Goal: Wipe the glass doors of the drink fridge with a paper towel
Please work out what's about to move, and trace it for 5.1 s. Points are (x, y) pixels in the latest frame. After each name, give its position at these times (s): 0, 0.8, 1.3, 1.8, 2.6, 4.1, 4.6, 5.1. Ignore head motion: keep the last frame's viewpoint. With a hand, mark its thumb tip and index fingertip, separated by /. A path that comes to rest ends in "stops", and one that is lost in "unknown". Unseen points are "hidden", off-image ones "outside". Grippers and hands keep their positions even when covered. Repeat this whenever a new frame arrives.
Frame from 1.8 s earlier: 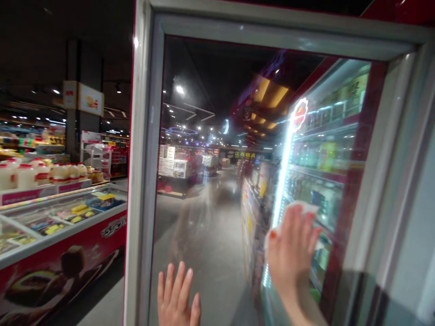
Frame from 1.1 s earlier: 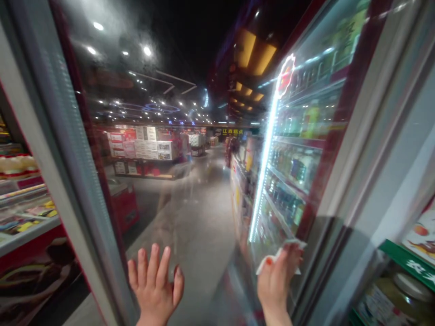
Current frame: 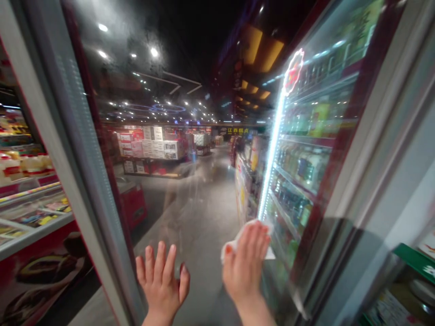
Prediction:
white paper towel: (247, 243) (283, 255) (289, 256) (268, 251) (275, 250) hidden hidden (246, 282)
left hand: (182, 260)/(174, 250) (180, 258)/(172, 247) (180, 248)/(170, 231) (181, 250)/(172, 233) (180, 244)/(175, 231) (185, 236)/(184, 225) unknown
right hand: (238, 248)/(253, 230) (263, 253)/(288, 243) (263, 252)/(293, 243) (249, 256)/(265, 238) (253, 253)/(270, 237) unknown

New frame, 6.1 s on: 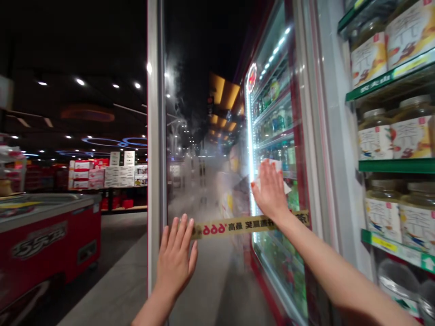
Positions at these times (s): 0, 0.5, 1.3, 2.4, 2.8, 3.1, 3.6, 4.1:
white paper towel: (272, 181) (234, 147) (208, 122) (267, 275) (280, 257) (297, 226) (247, 200) (207, 207)
left hand: (194, 241)/(194, 220) (200, 243)/(194, 226) (192, 249)/(189, 232) unknown
right hand: (248, 187)/(257, 166) (219, 157)/(221, 135) (193, 134)/(196, 111) (257, 283)/(263, 266) (261, 266)/(272, 248) (274, 230)/(294, 216) (238, 215)/(241, 195) (198, 227)/(193, 207)

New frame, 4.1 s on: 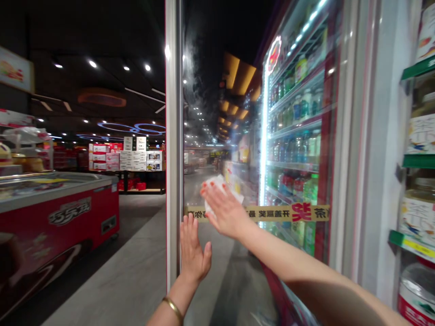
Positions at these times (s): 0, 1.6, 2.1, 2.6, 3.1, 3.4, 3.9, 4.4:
white paper towel: (222, 195) (314, 259) (259, 271) (255, 243) (213, 217) (214, 217) (202, 204) (213, 180)
left hand: (207, 239)/(196, 221) (221, 226)/(222, 207) (221, 225)/(222, 206) (221, 225)/(223, 207) (228, 247)/(217, 223) (218, 225)/(218, 207) (217, 220)/(214, 199) (231, 206)/(235, 186)
right hand: (212, 213)/(207, 194) (289, 262)/(302, 244) (255, 271)/(252, 254) (250, 250)/(241, 234) (207, 240)/(197, 218) (259, 233)/(253, 214) (281, 222)/(286, 204) (292, 239)/(297, 220)

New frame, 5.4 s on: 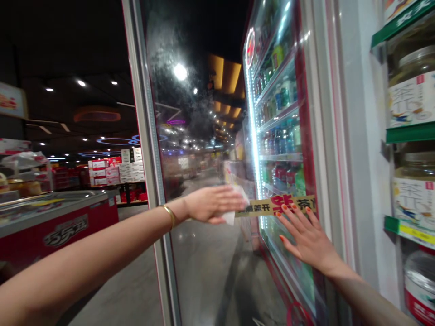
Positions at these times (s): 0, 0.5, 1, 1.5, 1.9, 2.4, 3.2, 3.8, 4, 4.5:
white paper towel: (233, 203) (212, 142) (182, 216) (199, 221) (185, 244) (222, 291) (203, 203) (216, 218) (251, 199) (218, 228)
left hand: (229, 219)/(249, 205) (227, 164)/(226, 138) (201, 228)/(194, 208) (212, 233)/(198, 215) (201, 253)/(190, 233) (230, 307)/(240, 286) (217, 213)/(207, 193) (225, 231)/(222, 209) (262, 217)/(258, 193) (226, 238)/(224, 217)
right hand: (279, 234)/(279, 214) (280, 234)/(279, 214) (279, 235)/(279, 216) (282, 237)/(282, 216) (281, 235)/(281, 215) (281, 235)/(280, 215) (282, 233)/(281, 214) (284, 231)/(284, 213) (288, 232)/(291, 213) (287, 232)/(286, 213)

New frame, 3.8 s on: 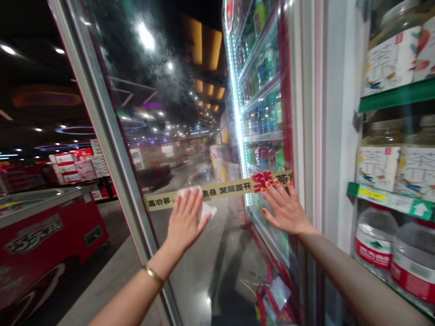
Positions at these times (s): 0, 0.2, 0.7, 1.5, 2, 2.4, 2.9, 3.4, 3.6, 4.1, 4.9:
white paper towel: (197, 203) (231, 181) (200, 212) (171, 211) (169, 210) (200, 271) (183, 234) (192, 171) (247, 231) (216, 171) (272, 219)
left hand: (207, 214)/(202, 193) (242, 197)/(238, 174) (208, 220)/(204, 200) (187, 215)/(162, 201) (181, 209)/(154, 196) (213, 278)/(220, 262) (202, 232)/(184, 220) (210, 174)/(189, 156) (255, 242)/(265, 224) (235, 177)/(220, 151) (280, 228)/(289, 208)
right hand: (263, 208)/(263, 191) (267, 208)/(269, 191) (265, 208)/(264, 191) (268, 208)/(266, 191) (266, 208)/(265, 191) (263, 208)/(262, 191) (264, 208)/(263, 191) (266, 207)/(263, 191) (267, 206)/(264, 191) (267, 208)/(274, 191) (278, 211)/(297, 186)

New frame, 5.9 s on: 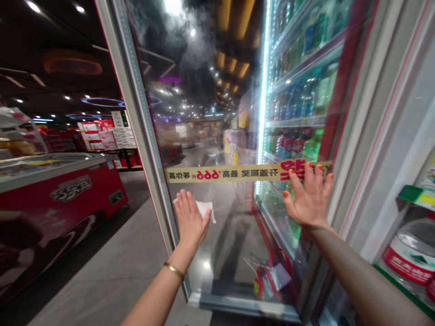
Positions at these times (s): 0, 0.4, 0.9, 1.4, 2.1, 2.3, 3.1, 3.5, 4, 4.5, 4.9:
white paper towel: (196, 209) (218, 245) (244, 265) (209, 221) (229, 195) (299, 180) (307, 215) (291, 232) (297, 260) (258, 272) (281, 281)
left hand: (209, 213)/(191, 198) (226, 250)/(233, 237) (249, 274)/(265, 268) (220, 183)/(230, 178) (205, 187)/(208, 171) (201, 195)/(197, 179) (194, 232)/(185, 215) (189, 243)/(182, 228) stops
right hand: (282, 192)/(291, 173) (281, 191)/(289, 172) (282, 191)/(289, 172) (281, 191)/(287, 172) (217, 218)/(221, 196) (275, 192)/(294, 174) (267, 222)/(285, 205) (256, 234)/(268, 217) (261, 259)/(286, 255) (224, 279)/(233, 253) (238, 269)/(257, 251)

